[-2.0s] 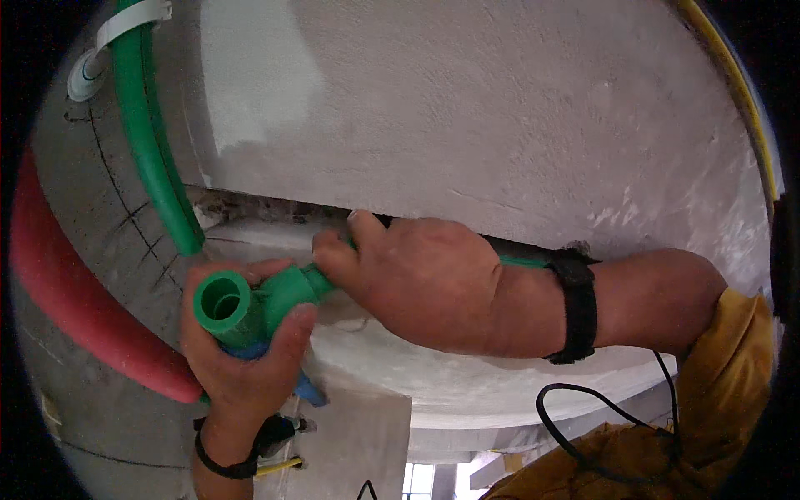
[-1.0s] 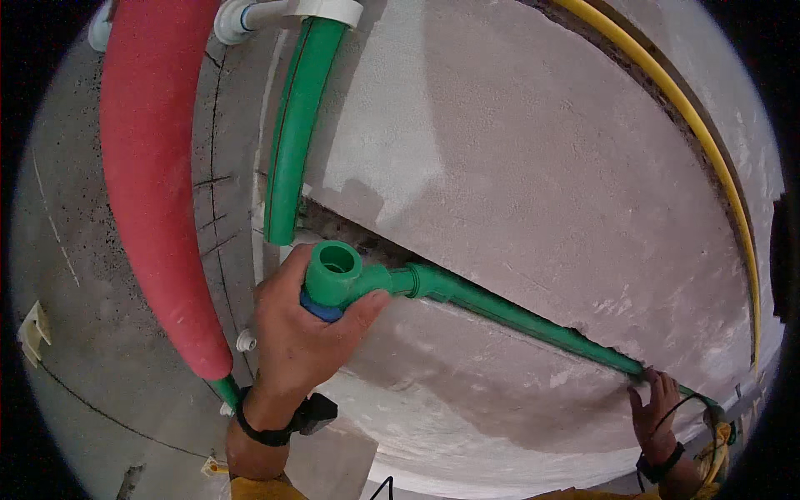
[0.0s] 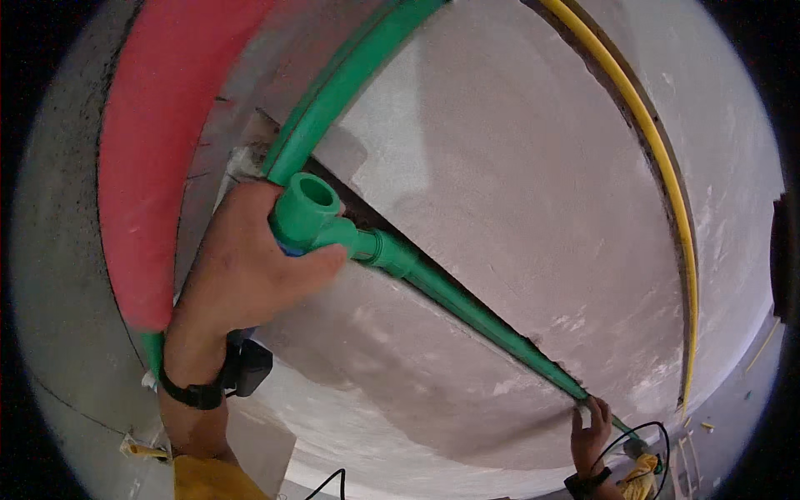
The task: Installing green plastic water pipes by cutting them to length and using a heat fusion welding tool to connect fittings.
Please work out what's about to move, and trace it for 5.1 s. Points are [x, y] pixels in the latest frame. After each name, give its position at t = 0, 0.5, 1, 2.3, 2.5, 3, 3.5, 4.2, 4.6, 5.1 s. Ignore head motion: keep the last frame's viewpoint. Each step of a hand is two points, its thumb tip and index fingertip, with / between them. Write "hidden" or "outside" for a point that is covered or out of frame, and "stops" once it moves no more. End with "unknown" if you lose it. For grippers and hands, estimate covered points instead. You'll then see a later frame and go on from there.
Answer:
green pipe with tee fitting: [406, 262] [348, 284] [365, 282] [384, 276] [414, 272] [452, 328] [474, 356] [514, 366] [441, 333] [376, 281]
left hand: [329, 249]/[313, 215] [329, 265]/[318, 215] [330, 252]/[325, 213] [327, 249]/[321, 212] [338, 252]/[325, 201] [282, 292]/[247, 235] [273, 306]/[237, 257] [234, 323]/[204, 292] [302, 288]/[246, 214] [303, 267]/[266, 217]
right hand: [579, 413]/[590, 398] [597, 434]/[604, 425] [606, 433]/[606, 422] [604, 419]/[604, 418] [559, 390]/[566, 388] [267, 248]/[222, 238] [281, 270]/[264, 258] [265, 261]/[248, 249] [318, 227]/[285, 213] [384, 297]/[379, 241]

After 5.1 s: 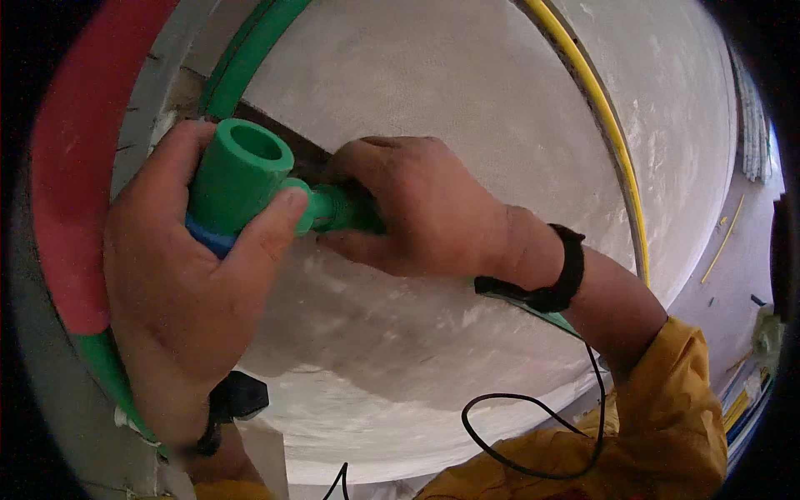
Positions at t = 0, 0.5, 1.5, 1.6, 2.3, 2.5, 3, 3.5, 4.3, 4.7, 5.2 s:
green pipe with tee fitting: [344, 209] [315, 207] [371, 217] [367, 217] [394, 217] [397, 218] [362, 221] [379, 212] [365, 213] [365, 212] [381, 219]
left hand: [270, 198]/[226, 149] [278, 207]/[259, 166] [292, 184]/[254, 168] [288, 182]/[248, 166] [302, 149]/[249, 132] [303, 142]/[260, 136] [305, 133]/[253, 125] [291, 209]/[229, 136] [288, 169]/[235, 119] [278, 158]/[239, 122] [263, 155]/[197, 116]
right hand: [348, 236]/[334, 177] [320, 235]/[312, 187] [461, 284]/[468, 249] [486, 288]/[494, 261] [547, 318]/[547, 309] [547, 313]/[550, 312] [307, 96]/[217, 53] [289, 78]/[214, 49] [297, 114]/[220, 65] [276, 90]/[204, 52] [525, 316]/[527, 304]

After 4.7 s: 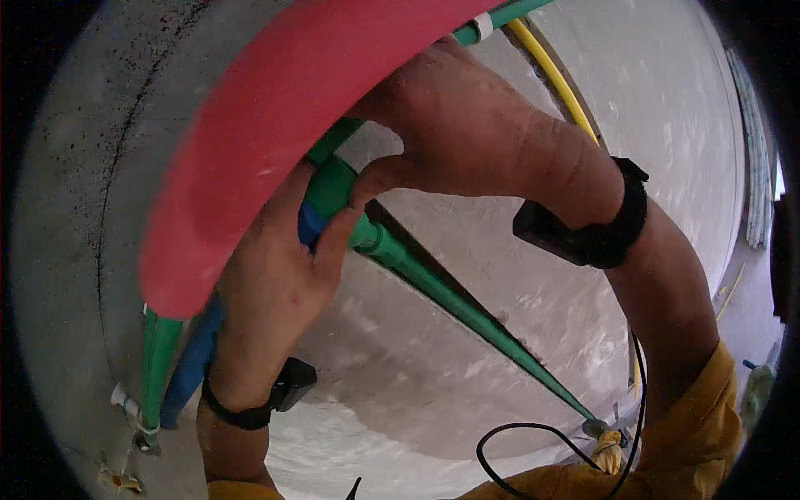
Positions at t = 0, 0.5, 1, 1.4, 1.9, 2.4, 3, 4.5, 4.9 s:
green pipe with tee fitting: [412, 270] [412, 275] [401, 265] [382, 270] [342, 280] [389, 278] [362, 283] [348, 321] [353, 322]
left hand: [348, 210]/[319, 170] [337, 206]/[285, 153] [350, 210]/[306, 129] [311, 241]/[275, 197] [330, 260]/[298, 207] [369, 271]/[345, 224] [369, 307]/[367, 257] [345, 351]/[344, 298] [346, 350]/[342, 296]
right hand: [364, 156]/[314, 103] [518, 373]/[521, 362] [526, 400]/[536, 376] [532, 396]/[539, 377] [541, 409]/[546, 395] [545, 396]/[549, 388] [369, 295]/[378, 269] [365, 312]/[369, 301] [366, 314]/[372, 301]

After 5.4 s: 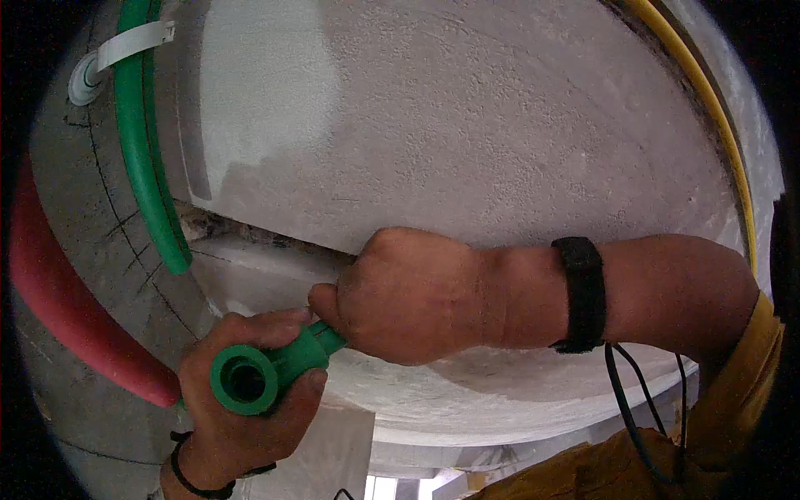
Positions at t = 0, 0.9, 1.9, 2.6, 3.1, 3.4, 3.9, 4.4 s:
green pipe with tee fitting: [319, 343] [375, 242] [311, 222] [419, 213] [457, 233] [476, 234] [449, 227] [453, 225]
left hand: [315, 377]/[286, 335] [331, 295]/[271, 263] [244, 201]/[207, 176] [242, 197]/[197, 172] unknown
right hand: [352, 322]/[356, 303] [424, 253]/[422, 230] [350, 232]/[380, 208] [658, 315]/[665, 302] [629, 337]/[645, 307] [620, 338]/[645, 304] [631, 346]/[649, 309] [630, 347]/[650, 311]

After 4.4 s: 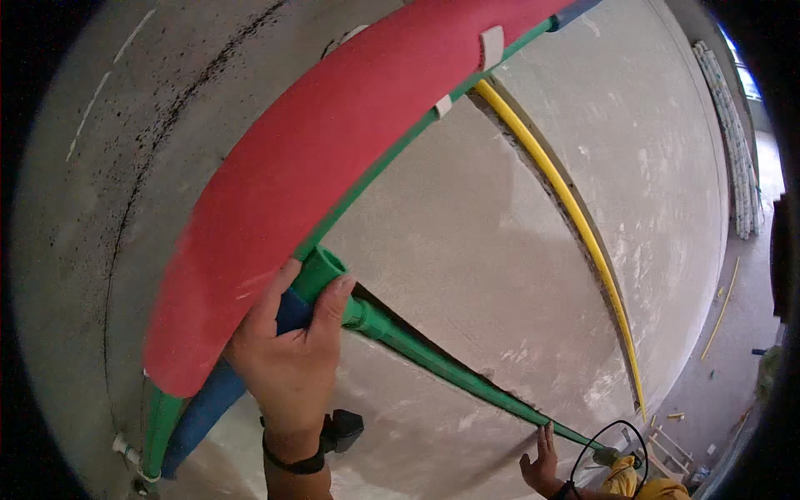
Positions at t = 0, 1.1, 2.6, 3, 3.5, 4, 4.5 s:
white pipe clamp strap: [444, 106] [444, 106] [444, 106] [444, 106] [441, 96] [417, 100] [431, 135]
left hand: [343, 287]/[300, 269] [324, 281]/[288, 264] [331, 286]/[291, 272] [334, 279]/[296, 265] [332, 278]/[299, 260] [323, 282]/[292, 265] [325, 288]/[287, 262]
right hand: [526, 458]/[544, 428] [564, 462]/[565, 448] [575, 459]/[572, 456] [536, 224]/[524, 179] [439, 111]/[396, 74] [439, 154]/[436, 119] [550, 235]/[555, 230]

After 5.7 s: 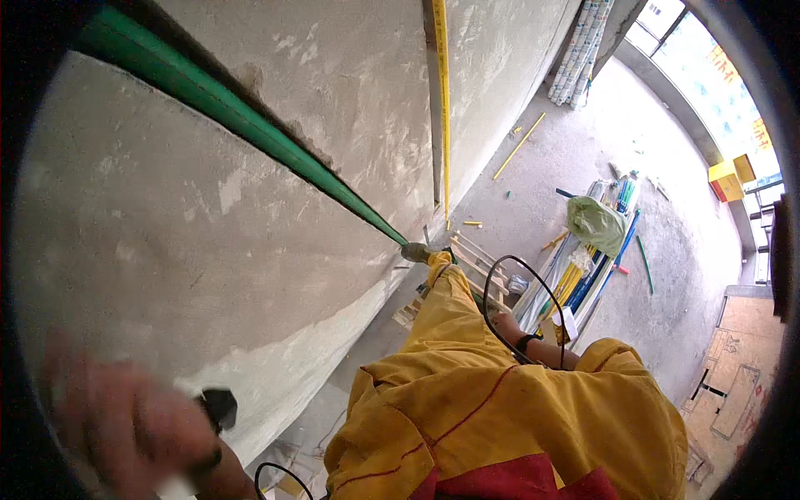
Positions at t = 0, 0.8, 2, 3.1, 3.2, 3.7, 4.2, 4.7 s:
blue foam insulation sleeve: hidden hidden [445, 276] [447, 289] [454, 299] [442, 299] [449, 283] [426, 248]
left hand: [147, 396]/[118, 366] [204, 211]/[182, 173] [416, 329]/[412, 310] [409, 299]/[412, 288] [431, 302]/[431, 293] [412, 304]/[410, 301] [421, 291]/[420, 287] [395, 284]/[391, 276]
right hand: [487, 323]/[490, 327] [520, 346]/[522, 345] [500, 296]/[501, 297] [540, 332]/[540, 332] [545, 335]/[545, 335] [538, 332]/[540, 331] [528, 327]/[530, 326] [513, 323]/[518, 325]

